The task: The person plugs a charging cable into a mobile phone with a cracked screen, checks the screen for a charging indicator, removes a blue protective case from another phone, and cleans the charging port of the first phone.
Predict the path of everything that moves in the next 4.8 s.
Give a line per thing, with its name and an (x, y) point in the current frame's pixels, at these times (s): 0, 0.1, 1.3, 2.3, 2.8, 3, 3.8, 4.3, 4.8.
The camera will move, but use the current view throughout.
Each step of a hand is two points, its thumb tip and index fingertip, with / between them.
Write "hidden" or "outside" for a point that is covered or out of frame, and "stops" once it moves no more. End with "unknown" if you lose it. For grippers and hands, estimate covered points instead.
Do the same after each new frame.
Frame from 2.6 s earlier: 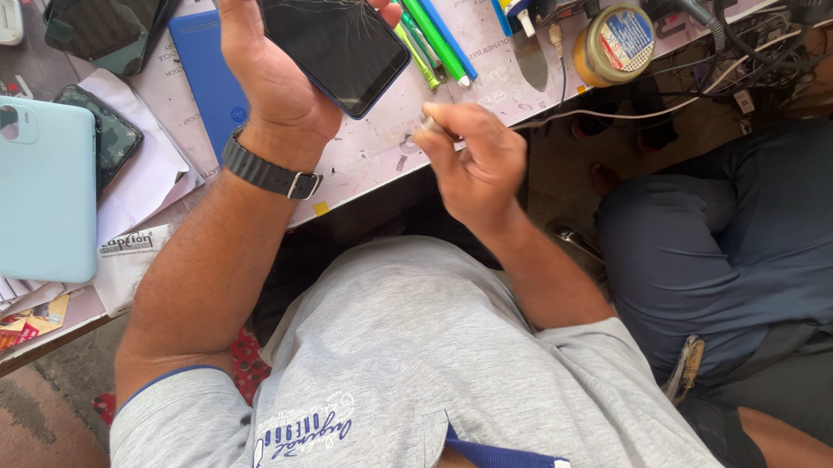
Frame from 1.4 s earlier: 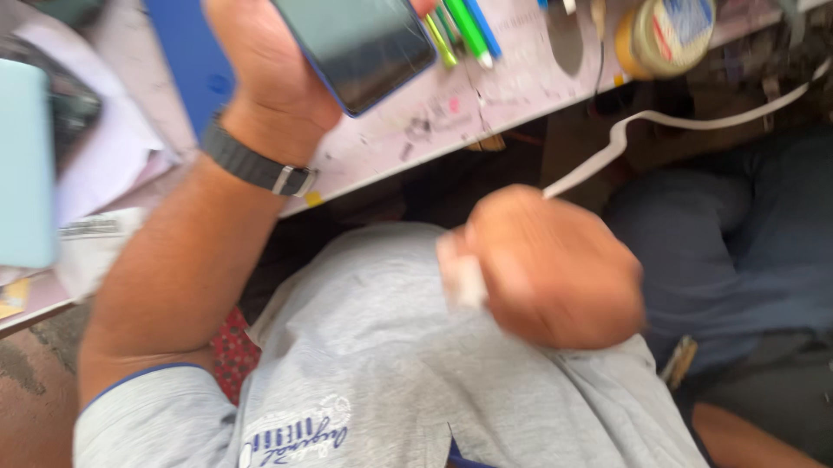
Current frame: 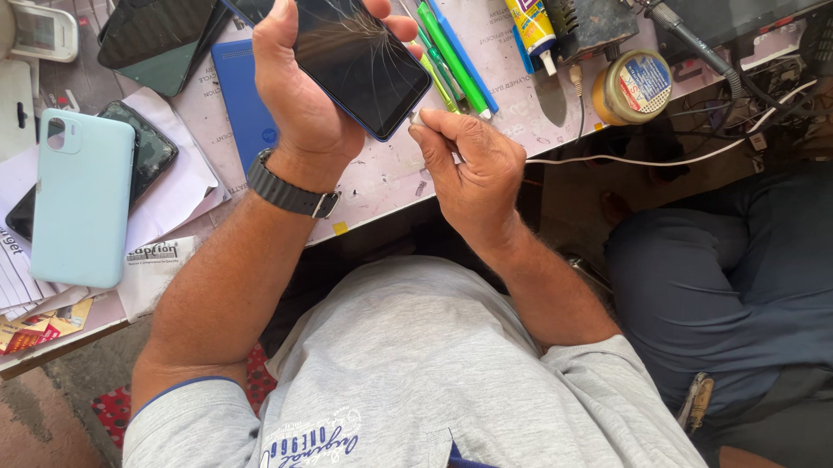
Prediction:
black smartphone with cracked screen: (346, 55) (345, 52) (363, 59) (361, 73) (361, 80) (357, 56) (391, 82) (345, 115) (336, 73)
white charging cable: (599, 157) (600, 155) (594, 153) (599, 155) (604, 158) (617, 131) stops
left hand: (275, 4)/outside (275, 7)/outside (263, 2)/outside (261, 27)/(387, 24) (269, 35)/(392, 28) outside (319, 3)/(422, 19) (299, 111)/(399, 74) (282, 63)/(389, 56)
right hand: (415, 128)/(429, 115) (413, 126)/(426, 115) (435, 111)/(458, 68) (402, 136)/(418, 141) (394, 146)/(415, 142) (436, 128)/(447, 109) (377, 267)/(377, 268) (376, 223)/(381, 221) (383, 223)/(385, 216)

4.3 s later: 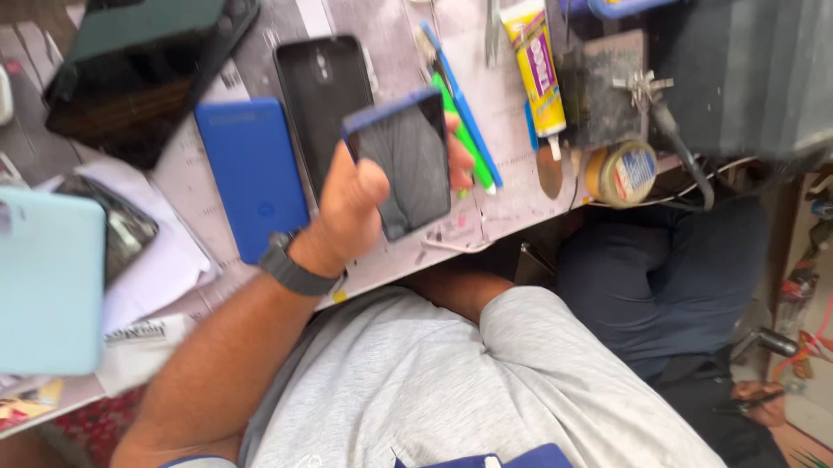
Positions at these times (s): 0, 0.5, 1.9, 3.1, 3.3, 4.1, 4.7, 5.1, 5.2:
black smartphone with cracked screen: (402, 165) (379, 109) (442, 67) (429, 39) (429, 38) (430, 43) (417, 64) stops
left hand: (370, 176)/(448, 113) (332, 108)/(424, 84) outside outside outside outside (316, 3)/outside (320, 2)/outside (323, 1)/outside
right hand: (369, 226)/(372, 223) (376, 227)/(377, 218) (584, 65)/(548, 59) (516, 68)/(507, 64) (519, 62)/(507, 65) (519, 66)/(509, 59) (461, 115)/(473, 50) (469, 122)/(475, 34) (466, 128)/(471, 33)

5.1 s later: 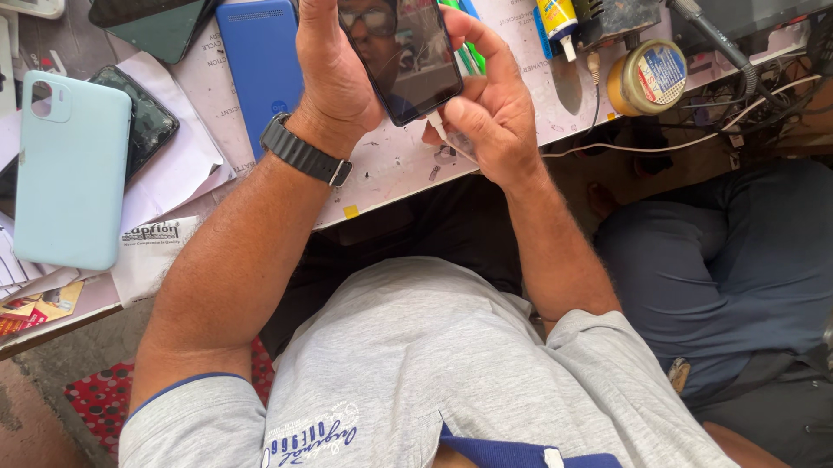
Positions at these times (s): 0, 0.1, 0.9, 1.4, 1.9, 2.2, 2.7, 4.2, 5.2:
black smartphone with cracked screen: (404, 49) (403, 51) (404, 48) (399, 25) (404, 20) (403, 19) (398, 25) stops
right hand: (453, 109)/(459, 28) (449, 114)/(456, 27) (448, 114)/(445, 31) (447, 105)/(441, 27) (454, 105)/(443, 32) (454, 103)/(444, 28) (452, 108)/(442, 32) stops

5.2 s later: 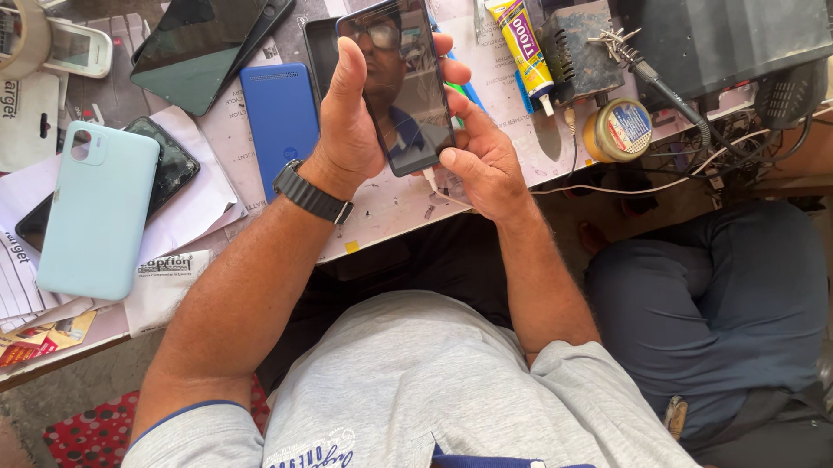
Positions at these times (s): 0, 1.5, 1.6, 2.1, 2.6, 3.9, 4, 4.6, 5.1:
black smartphone with cracked screen: (401, 86) (401, 86) (401, 84) (408, 85) (407, 96) (409, 104) stops
left hand: (335, 49)/(438, 40) (336, 48)/(437, 39) (335, 46)/(438, 39) (346, 44)/(445, 40) (340, 51)/(437, 48) (343, 64)/(431, 56) stops

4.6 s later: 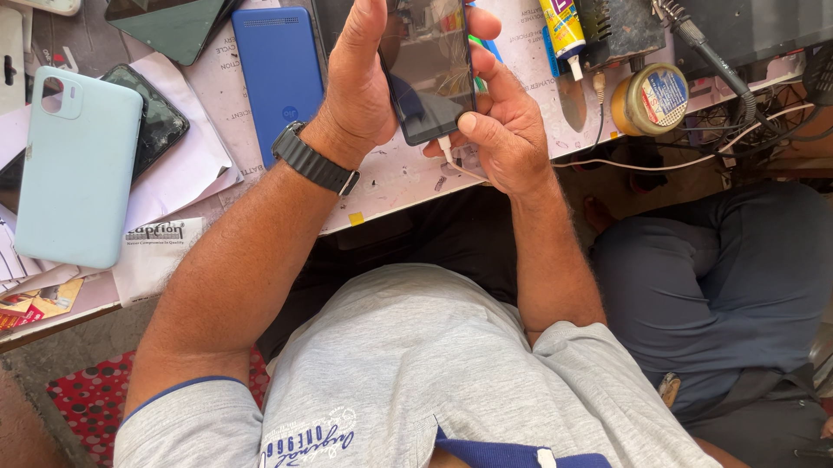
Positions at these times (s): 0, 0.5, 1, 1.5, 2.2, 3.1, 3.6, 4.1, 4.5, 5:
right hand: (467, 119)/(460, 47) (468, 116)/(460, 46) (465, 118)/(459, 45) (467, 118)/(461, 44) (467, 119)/(460, 46) (469, 118)/(460, 48) (469, 118)/(460, 49) (468, 117)/(458, 48) (468, 118)/(460, 47) (455, 146)/(464, 45)

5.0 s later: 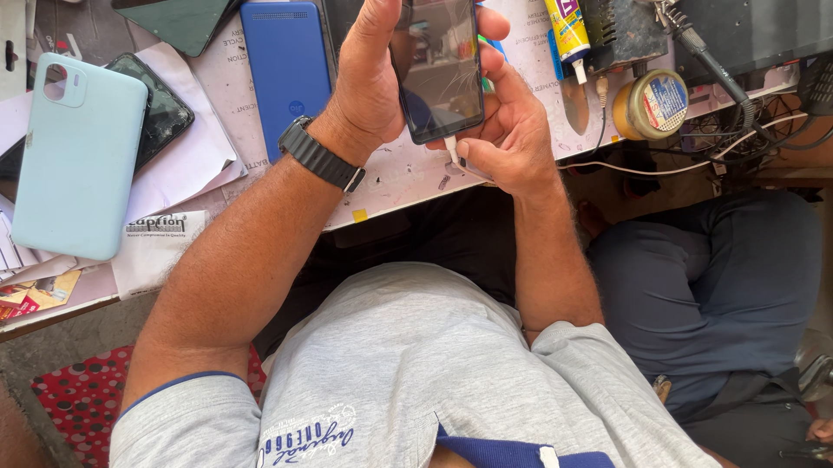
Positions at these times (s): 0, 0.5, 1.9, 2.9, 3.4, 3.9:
black smartphone with cracked screen: (437, 60) (436, 61) (436, 34) (446, 33) (446, 35) (438, 47)
white charging cable: (610, 165) (609, 167) (608, 167) (618, 181) (614, 181) (623, 168)
left hand: outside outside/(470, 3) outside outside outside outside

